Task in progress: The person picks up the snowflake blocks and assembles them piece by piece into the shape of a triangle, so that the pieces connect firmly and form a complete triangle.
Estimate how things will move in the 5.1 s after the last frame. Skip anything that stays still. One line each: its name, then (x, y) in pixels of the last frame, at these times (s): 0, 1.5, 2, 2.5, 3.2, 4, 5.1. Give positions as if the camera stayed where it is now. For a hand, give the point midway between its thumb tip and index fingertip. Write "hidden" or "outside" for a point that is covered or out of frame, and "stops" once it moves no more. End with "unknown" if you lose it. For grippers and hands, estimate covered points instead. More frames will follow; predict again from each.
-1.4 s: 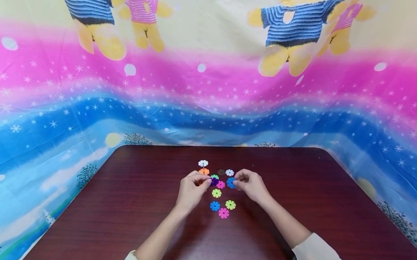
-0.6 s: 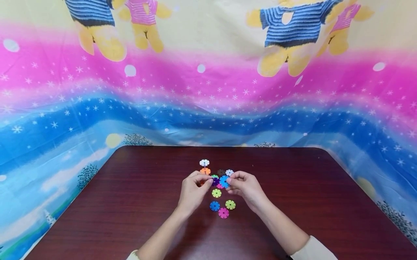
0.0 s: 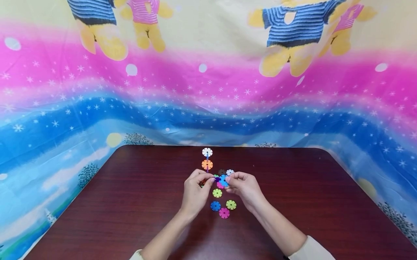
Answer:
multicolored snowflake block assembly: (207, 170) (209, 181) (205, 181) (198, 178) (199, 178) (200, 180) (202, 183)
blue snowflake block: (223, 181) (223, 185) (220, 182) (211, 179) (212, 179) (214, 180) (216, 185)
white snowflake block: (230, 173) (230, 173) (230, 173) (230, 173) (230, 172) (231, 172) (228, 183)
left hand: (216, 178) (222, 184) (218, 183) (210, 180) (210, 180) (211, 181) (214, 185)
right hand: (228, 180) (227, 182) (231, 178) (237, 169) (233, 173) (234, 172) (232, 184)

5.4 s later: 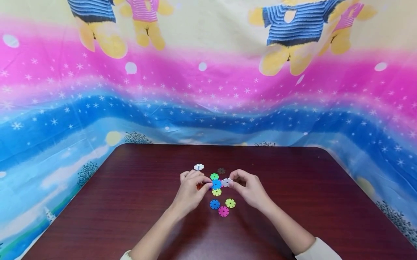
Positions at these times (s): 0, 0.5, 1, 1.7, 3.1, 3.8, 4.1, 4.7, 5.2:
multicolored snowflake block assembly: (203, 182) (204, 184) (203, 182) (200, 180) (192, 179) (194, 179) (195, 180) stops
blue snowflake block: (216, 185) (218, 187) (217, 185) (212, 181) (204, 178) (205, 179) (206, 180) (207, 181) (209, 182)
white snowflake block: (227, 183) (225, 185) (224, 182) (219, 177) (211, 175) (213, 176) (215, 176) (215, 177) (217, 179)
yellow-green snowflake block: (230, 203) (230, 203) (230, 203) (230, 203) (230, 203) (231, 203) (231, 202) (231, 196) (231, 182)
left hand: (215, 185) (217, 187) (215, 186) (210, 182) (202, 180) (204, 181) (205, 182) (206, 182) (208, 184)
right hand: (231, 183) (229, 185) (228, 184) (232, 188) (232, 204) (234, 204) (236, 200) (236, 195) (235, 182)

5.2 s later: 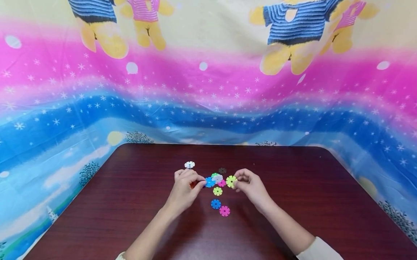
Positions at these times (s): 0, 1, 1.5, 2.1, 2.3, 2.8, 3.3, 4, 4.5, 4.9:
multicolored snowflake block assembly: (198, 181) (202, 182) (201, 182) (201, 184) (203, 184) (205, 186) (203, 186) (191, 185) (185, 186) (187, 186)
blue snowflake block: (210, 182) (214, 184) (214, 184) (214, 184) (214, 185) (207, 187) (205, 187) (192, 187) (185, 187) (187, 187)
white snowflake block: (218, 179) (221, 182) (220, 181) (220, 182) (220, 182) (215, 186) (209, 185) (202, 185) (196, 186) (197, 186)
yellow-green snowflake block: (231, 181) (229, 179) (227, 180) (228, 181) (227, 182) (222, 185) (221, 185) (208, 182) (202, 182) (203, 182)
left hand: (208, 184) (214, 187) (214, 186) (212, 185) (214, 184) (220, 186) (218, 187) (207, 185) (201, 185) (201, 185)
right hand: (236, 181) (234, 179) (232, 180) (232, 180) (231, 181) (226, 184) (224, 185) (230, 165) (224, 169) (224, 170)

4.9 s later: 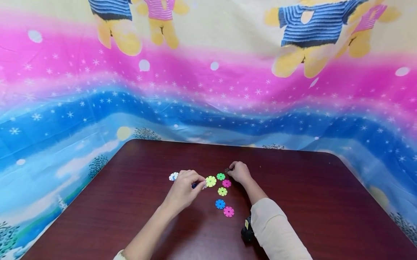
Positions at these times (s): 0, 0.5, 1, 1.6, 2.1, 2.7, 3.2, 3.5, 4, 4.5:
multicolored snowflake block assembly: (194, 185) (195, 185) (195, 185) (197, 185) (202, 187) (204, 188) (205, 188) stops
blue snowflake block: (194, 186) (195, 186) (195, 186) (197, 186) (201, 188) (203, 189) (204, 189) (204, 188) (208, 190) (212, 190)
white snowflake block: (204, 186) (206, 186) (206, 186) (208, 187) (212, 189) (214, 191) (213, 191) (213, 189) (216, 187) (221, 186)
yellow-green snowflake block: (210, 181) (212, 182) (212, 182) (214, 183) (219, 185) (221, 188) (220, 187) (220, 187) (224, 185) (229, 184)
brown snowflake block: (227, 171) (229, 171) (229, 169) (233, 170) (230, 180) (229, 182) (228, 182) (227, 181) (232, 180) (237, 179)
left hand: (208, 185) (210, 185) (210, 185) (212, 186) (217, 188) (218, 190) (218, 189) (218, 188) (208, 174) (189, 173)
right hand: (231, 171) (231, 171) (235, 168) (237, 171) (235, 181) (233, 184) (232, 186) (231, 184) (236, 183) (242, 182)

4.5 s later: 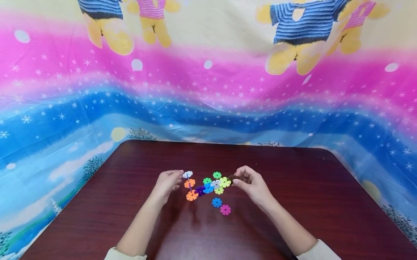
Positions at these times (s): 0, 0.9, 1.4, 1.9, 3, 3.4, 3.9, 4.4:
multicolored snowflake block assembly: (203, 188) (202, 183) (198, 162) (196, 161) (198, 164) (201, 166) (208, 172) (213, 181)
blue snowflake block: (208, 188) (211, 183) (202, 160) (200, 158) (203, 162) (205, 164) (213, 171) (219, 182)
white snowflake block: (216, 185) (218, 180) (207, 155) (206, 154) (208, 158) (211, 160) (220, 168) (225, 182)
yellow-green snowflake block: (224, 182) (225, 176) (212, 149) (211, 149) (214, 154) (217, 155) (226, 166) hidden
brown snowflake block: (231, 178) (233, 174) (218, 146) (217, 146) (220, 150) (223, 152) (233, 163) hidden
pink snowflake block: (225, 209) (225, 209) (225, 209) (224, 209) (223, 206) (226, 197) (227, 182) (225, 174)
left hand: (184, 172) (181, 164) (180, 162) (178, 162) (180, 163) (183, 164) (194, 167) (206, 174)
right hand: (237, 180) (239, 175) (229, 190) (225, 212) (229, 205) (231, 196) (231, 182) (230, 174)

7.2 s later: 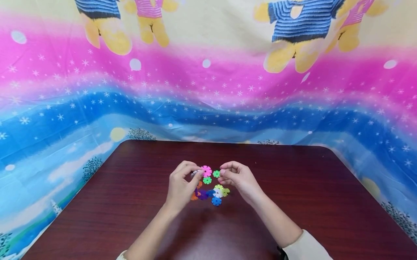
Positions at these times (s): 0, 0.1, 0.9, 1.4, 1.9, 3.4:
multicolored snowflake block assembly: (205, 193) (200, 191) (187, 191) (189, 193) (193, 194) (205, 200)
blue snowflake block: (210, 194) (205, 191) (192, 191) (195, 192) (199, 194) (212, 203)
white snowflake block: (218, 192) (213, 189) (200, 190) (203, 192) (207, 194) (220, 202)
yellow-green snowflake block: (225, 191) (220, 189) (207, 188) (210, 190) (214, 192) (227, 202)
pink snowflake block: (206, 171) (201, 169) (187, 168) (190, 170) (195, 172) (206, 176)
pink snowflake block: (222, 180) (222, 180) (222, 181) (223, 179) (225, 176) (214, 174)
left hand: (206, 171) (200, 169) (186, 169) (190, 170) (195, 172) (206, 176)
right hand: (222, 171) (224, 172) (223, 179) (225, 179) (227, 176) (219, 175)

